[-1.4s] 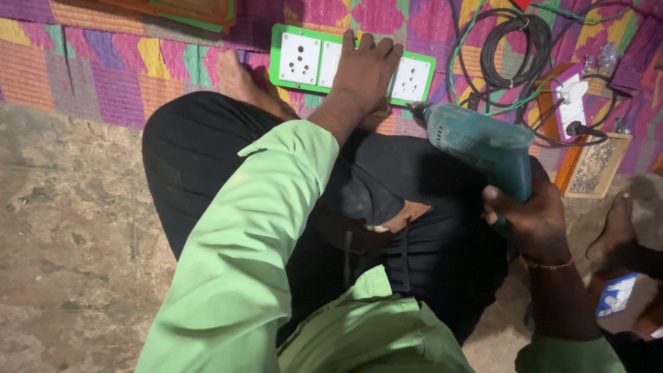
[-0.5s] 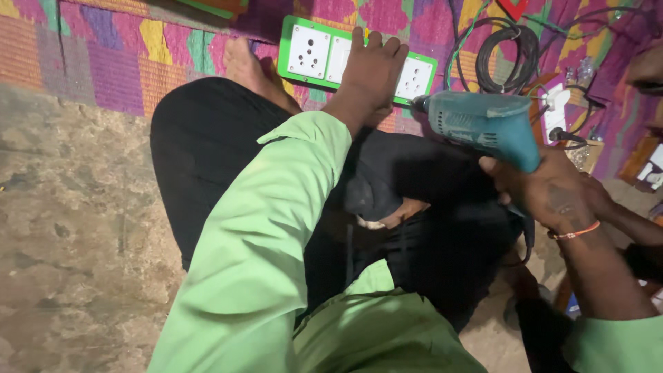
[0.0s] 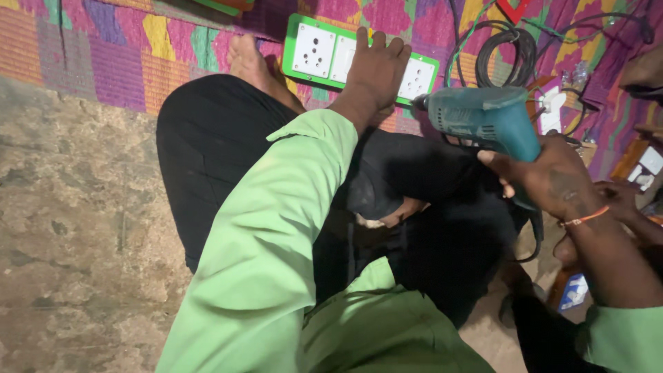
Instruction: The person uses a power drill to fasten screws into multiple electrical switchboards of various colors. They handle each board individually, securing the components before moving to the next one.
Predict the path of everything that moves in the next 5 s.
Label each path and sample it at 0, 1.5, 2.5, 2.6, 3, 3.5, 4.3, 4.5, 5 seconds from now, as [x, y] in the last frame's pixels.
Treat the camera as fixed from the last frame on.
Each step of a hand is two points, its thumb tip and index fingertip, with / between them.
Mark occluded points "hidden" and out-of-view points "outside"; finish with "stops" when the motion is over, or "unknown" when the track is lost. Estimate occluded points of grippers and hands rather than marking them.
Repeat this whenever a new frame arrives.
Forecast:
teal power drill: [485, 120] [519, 130] [449, 32] [440, 17] [420, 10] [416, 10] [406, 4] [393, 2] [378, 1]
long green switchboard: [359, 61] [363, 62] [369, 72] [369, 71] [371, 73] [370, 73] [370, 76] [368, 78] [365, 80]
left hand: [393, 79]/[404, 45] [392, 104]/[408, 48] [319, 44]/[307, 16] [321, 41]/[308, 17] [323, 33]/[310, 10] [321, 27]/[309, 8] [315, 28]/[304, 12] [311, 24]/[299, 9] [304, 19]/[293, 6]
right hand: [484, 160]/[507, 179] [527, 174]/[527, 188] [460, 77]/[462, 83] [452, 61]/[461, 76] [430, 53]/[454, 77] [425, 50]/[449, 78] [411, 49]/[451, 57] [400, 45]/[443, 57] [381, 45]/[427, 63]

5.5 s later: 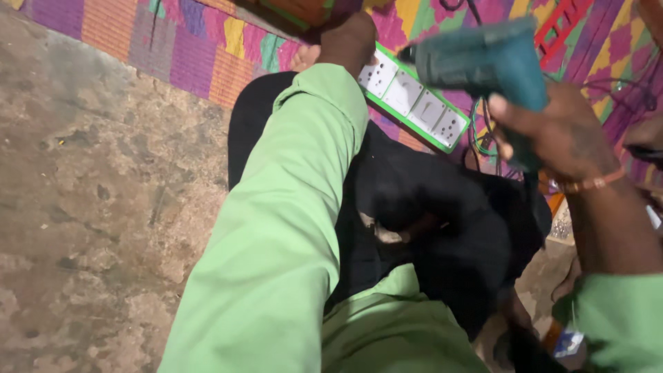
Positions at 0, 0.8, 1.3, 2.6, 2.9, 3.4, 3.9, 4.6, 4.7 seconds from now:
teal power drill: [487, 64] [448, 107] [447, 106] [449, 102] [450, 101] [445, 99] [432, 88] [426, 89] [425, 86]
left hand: [365, 36]/[359, 28] [369, 38]/[366, 33] [370, 42]/[366, 38] [374, 48]/[367, 40] [374, 48]/[367, 39] [377, 48]/[370, 37] [377, 52]/[370, 40] [375, 56]/[367, 40] [374, 57]/[367, 41]
right hand: [490, 102]/[494, 112] [455, 141]/[459, 154] [452, 138]/[458, 155] [458, 133]/[462, 148] [458, 132]/[464, 151] [448, 133]/[455, 146] [436, 127]/[463, 141] [426, 126]/[456, 136] [426, 126]/[459, 135]

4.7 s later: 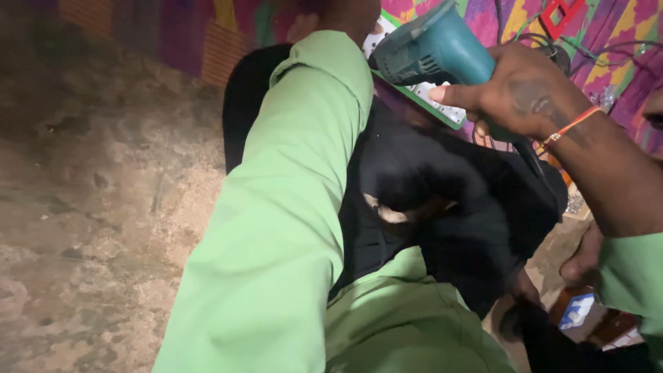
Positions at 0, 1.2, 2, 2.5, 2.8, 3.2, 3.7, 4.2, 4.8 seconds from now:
teal power drill: [433, 53] [591, 121] [568, 98] [564, 100] [564, 97] [560, 95] [562, 89] [553, 78] [571, 107]
left hand: [376, 23]/[367, 5] [459, 94]/[477, 73] [446, 110]/[475, 63] [444, 113]/[472, 64] [443, 111]/[470, 64] [442, 113]/[469, 64] [437, 115]/[465, 63] [437, 115]/[462, 61] [432, 123]/[459, 68]
right hand: [434, 98]/[471, 107] [597, 162]/[590, 161] [567, 134]/[563, 141] [562, 138]/[561, 147] [560, 136]/[560, 144] [556, 134]/[557, 144] [558, 122]/[561, 131] [548, 116]/[567, 132] [565, 134]/[554, 132]

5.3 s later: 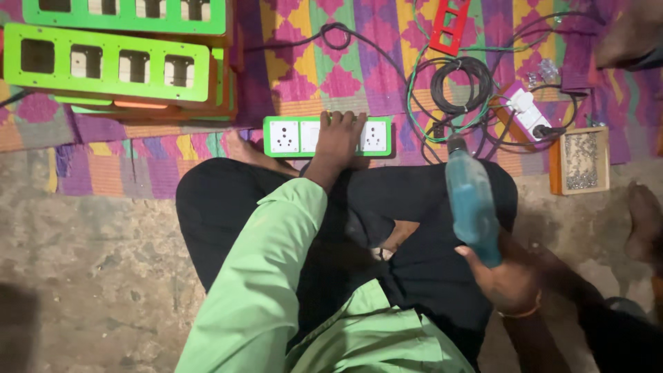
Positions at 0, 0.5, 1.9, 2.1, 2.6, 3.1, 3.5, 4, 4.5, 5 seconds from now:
teal power drill: [471, 202] [465, 199] [439, 201] [446, 203] [441, 223] [474, 192] [453, 204] [443, 193] [448, 195] [433, 181]
long green switchboard: [327, 137] [352, 104] hidden hidden hidden hidden [117, 258] stops
orange switchboard: hidden hidden outside outside outside outside [482, 90] [345, 96] [346, 118] [335, 122]
left hand: [364, 163]/[362, 113] [370, 135]/[386, 62] [232, 188]/[213, 160] [265, 171]/[253, 148] [563, 211]/[556, 178] outside [379, 90]/[377, 56] [310, 101]/[302, 85] [325, 118]/[298, 102] [341, 139]/[338, 116]
right hand: [459, 248]/[476, 225] [457, 241]/[483, 210] [444, 245]/[465, 215] [451, 244]/[471, 214] [452, 252]/[463, 226] [479, 239]/[515, 210] [459, 244]/[478, 216] [444, 237]/[467, 207] [445, 235]/[471, 206] [446, 215]/[453, 218]

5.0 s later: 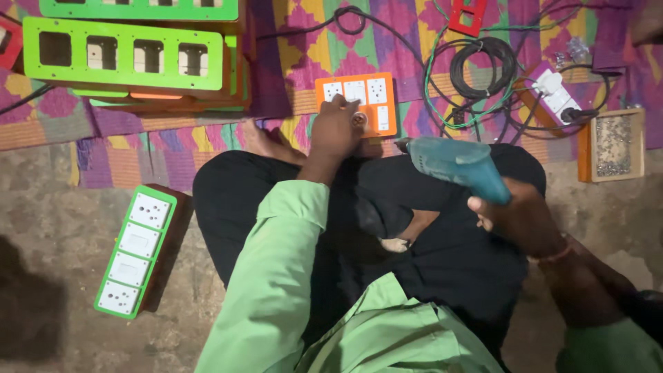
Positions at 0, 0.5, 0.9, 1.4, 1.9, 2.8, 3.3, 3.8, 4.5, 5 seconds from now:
teal power drill: [460, 167] [450, 143] [446, 142] [446, 140] [445, 138] [442, 141] [430, 136] [416, 123] [424, 113] [379, 55]
orange switchboard: [355, 106] [353, 105] [353, 105] [352, 105] [352, 103] [351, 106] [350, 106] [343, 108] [342, 108] [337, 106]
left hand: [359, 125]/[357, 102] [358, 125]/[361, 119] [362, 124]/[362, 113] stops
right hand: [474, 203]/[482, 206] [465, 174]/[469, 181] [461, 173]/[467, 183] [461, 170]/[466, 181] [461, 166]/[467, 179] [460, 168]/[465, 180] [438, 165]/[453, 179] [416, 150]/[447, 164] [431, 135]/[448, 147] [386, 79]/[402, 84]

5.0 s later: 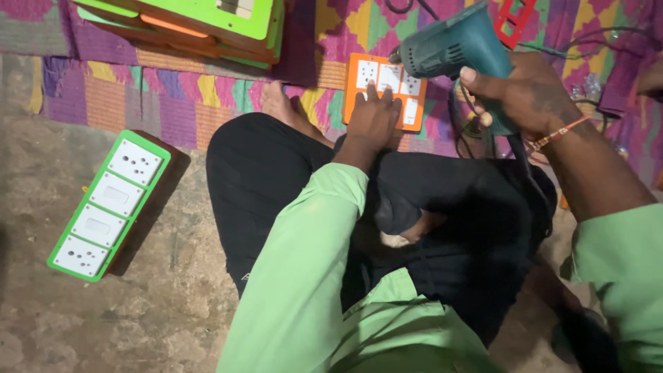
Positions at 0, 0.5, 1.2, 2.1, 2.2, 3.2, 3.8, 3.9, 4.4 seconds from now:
teal power drill: [460, 50] [435, 35] stops
right hand: [463, 78]/[473, 87] [444, 60]/[460, 74] stops

